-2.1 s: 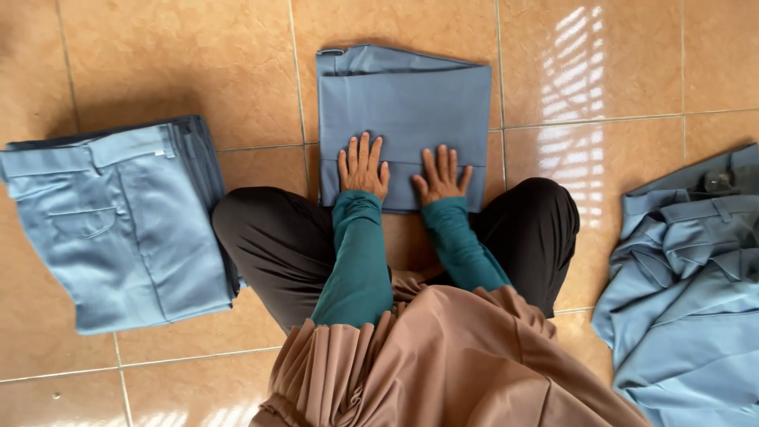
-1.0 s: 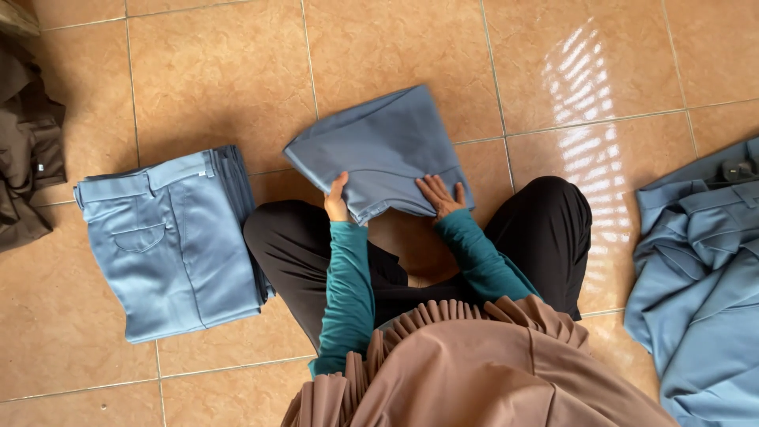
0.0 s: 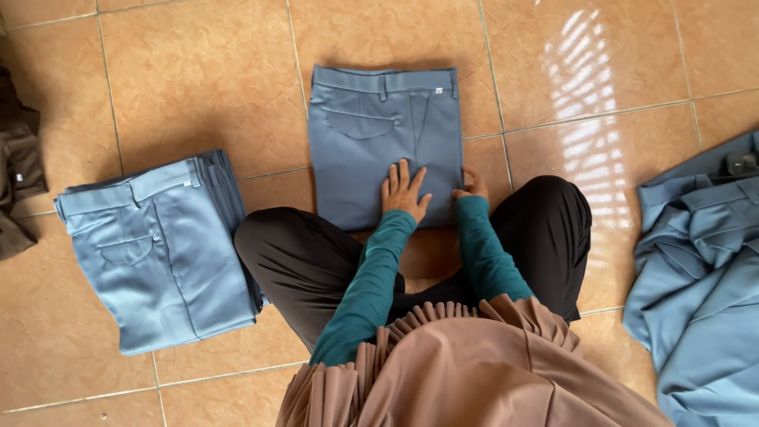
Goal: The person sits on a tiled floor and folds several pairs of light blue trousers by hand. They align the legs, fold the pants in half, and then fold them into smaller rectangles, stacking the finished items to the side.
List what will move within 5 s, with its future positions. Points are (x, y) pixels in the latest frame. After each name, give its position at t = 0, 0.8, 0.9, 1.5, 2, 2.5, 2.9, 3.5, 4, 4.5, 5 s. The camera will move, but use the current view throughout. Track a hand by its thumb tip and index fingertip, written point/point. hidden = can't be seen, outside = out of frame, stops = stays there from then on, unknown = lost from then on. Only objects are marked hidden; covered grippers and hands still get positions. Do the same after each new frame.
light blue trousers: (385, 145) (399, 137) (398, 135) (400, 139) (402, 140) (401, 144) (397, 143) (394, 140) (399, 147) (401, 142) (269, 143)
left hand: (430, 197)/(424, 169) (408, 151)/(397, 126) (390, 147)/(380, 124) (427, 167)/(426, 143) (378, 159)/(368, 138) (332, 168)/(328, 156) (329, 184)/(329, 173) (322, 180)/(316, 171) (360, 150)/(332, 160) (358, 135)/(336, 140) (200, 140)/(188, 151)
right hand: (450, 192)/(463, 165) (424, 148)/(429, 125) (423, 147)/(429, 124) (426, 147)/(429, 123) (427, 148)/(433, 124) (447, 148)/(446, 131) (462, 176)/(469, 166) (464, 163)/(472, 161) (449, 147)/(466, 147) (446, 140)/(458, 127) (321, 147)/(327, 120)

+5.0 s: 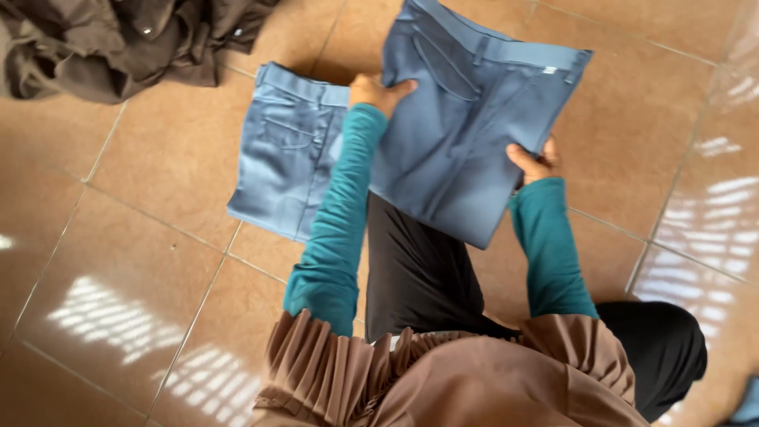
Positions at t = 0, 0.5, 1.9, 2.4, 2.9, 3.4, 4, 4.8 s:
light blue trousers: (474, 119) (309, 154) (299, 152) stops
left hand: (415, 83)/(392, 86) (253, 134)/(234, 137) (351, 122)/(330, 104) (352, 124)/(330, 106) (350, 125)/(329, 106) (348, 125)/(327, 106) (360, 127)/(336, 108) (463, 138)/(453, 109)
right hand: (509, 148)/(528, 129) (342, 169)/(368, 150) (356, 117)/(361, 88) stops

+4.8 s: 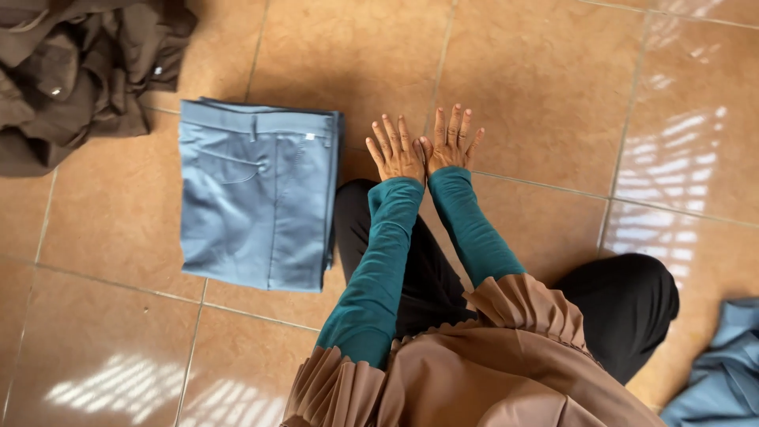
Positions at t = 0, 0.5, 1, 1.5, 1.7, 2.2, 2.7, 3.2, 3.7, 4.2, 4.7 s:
light blue trousers: hidden outside outside outside outside outside outside (749, 403) (695, 340) (674, 323) (641, 207)
left hand: (418, 142)/(400, 116) (523, 166)/(520, 138) (660, 229)/(675, 200) (699, 342)/(720, 323) (688, 374)/(703, 360) (732, 387)/(720, 380) (684, 294)/(667, 254) (682, 258)/(698, 249) (628, 193)/(614, 181) (627, 200)/(597, 192) (500, 98)/(467, 105)
right hand: (422, 138)/(440, 108) (529, 164)/(559, 146) (657, 233)/(699, 228) (695, 345)/(727, 358) (703, 379)/(730, 392) outside (660, 320)/(666, 311) outside (639, 239)/(687, 219) (623, 338)/(647, 309) (589, 188)/(583, 169)

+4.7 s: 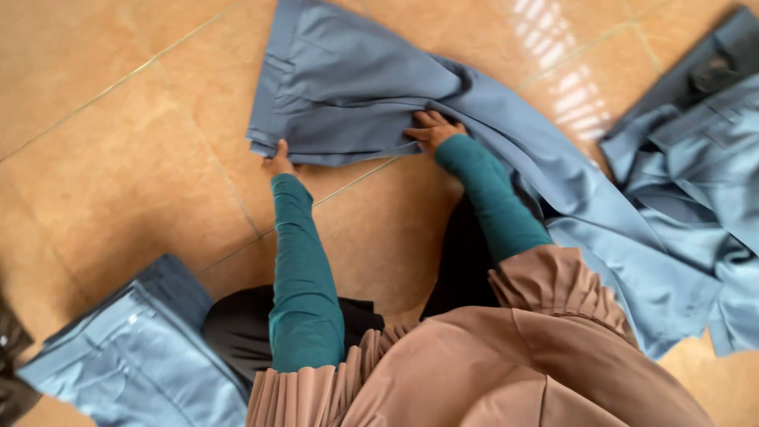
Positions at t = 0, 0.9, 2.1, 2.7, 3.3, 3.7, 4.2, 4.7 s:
light blue trousers: (474, 125) (336, 176) (255, 192) (228, 216) (218, 217) (225, 215) (222, 219) (242, 208)
left hand: (285, 132)/(273, 152) (286, 208)/(301, 212) (142, 232)/(126, 252) (184, 232)/(164, 226) (286, 209)/(268, 197) (283, 209)/(268, 198) (281, 207)/(269, 196) (267, 184)/(263, 174)
right hand: (419, 145)/(402, 132) (335, 231)/(316, 222) (396, 196)/(385, 189) (412, 176)/(411, 161) (370, 208)/(360, 207) (408, 134)/(423, 122) (398, 154)/(415, 138) (438, 146)/(453, 133)

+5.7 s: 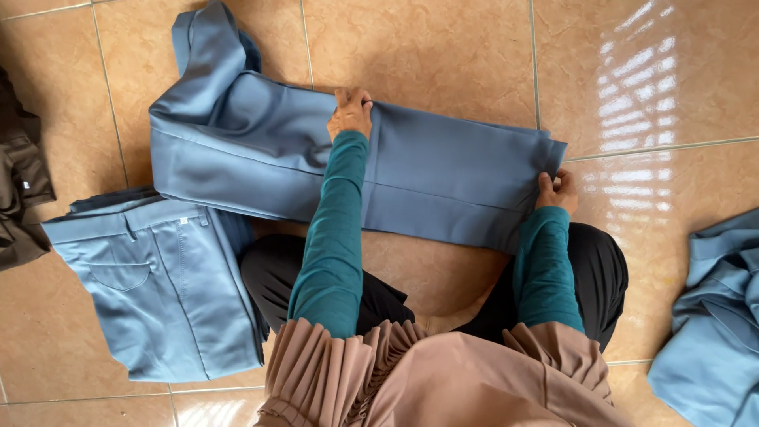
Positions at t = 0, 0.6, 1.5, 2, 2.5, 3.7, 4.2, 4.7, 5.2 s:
light blue trousers: (332, 154) (335, 155) (453, 163) (381, 135) (378, 139) (382, 133) (435, 162) (405, 162) (419, 153)
left hand: (370, 105)/(366, 103) (380, 168)/(380, 156) (546, 217)/(550, 208) (355, 163)/(380, 163) (377, 186)/(360, 170) (372, 180)/(374, 171) (419, 217)/(423, 189) (467, 250)/(454, 242) (469, 267)/(468, 262)
right hand: (546, 174)/(552, 171) (522, 192)/(537, 174) (634, 219)/(654, 173) (419, 153)/(447, 124) (527, 199)/(550, 185) (524, 201)/(564, 183) (589, 225)/(610, 192) (414, 158)/(459, 106) (449, 205)/(454, 181)

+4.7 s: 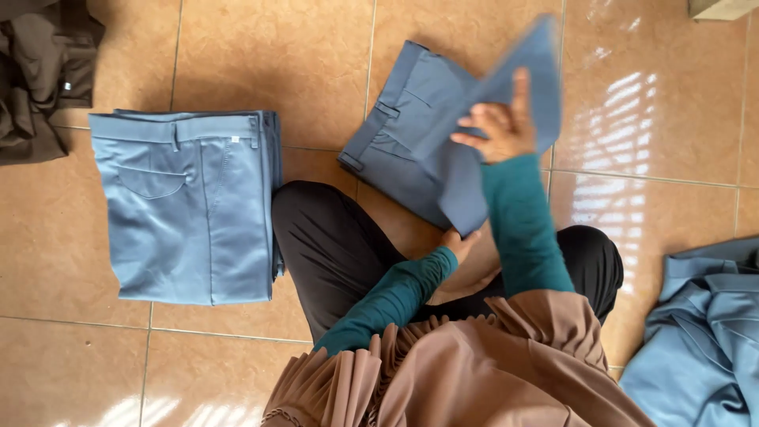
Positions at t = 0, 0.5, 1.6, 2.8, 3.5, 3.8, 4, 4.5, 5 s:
light blue trousers: (451, 133) (450, 143) (459, 146) (447, 133) (442, 133) (448, 132) stops
left hand: (482, 232)/(467, 228) (476, 255)/(473, 254) (392, 169)/(366, 162) (460, 208)/(442, 234) (352, 157)/(352, 148) (375, 145)/(363, 146) (373, 145)/(368, 146) (372, 133)/(363, 141) (380, 142)/(369, 125)
right hand: (476, 113)/(521, 77) (468, 194)/(476, 174) (443, 235)/(464, 190) (473, 201)/(498, 179) (493, 201)/(498, 196) (493, 197)/(496, 200) (497, 196)/(502, 200) (496, 183)/(500, 190) (495, 164)/(512, 143)

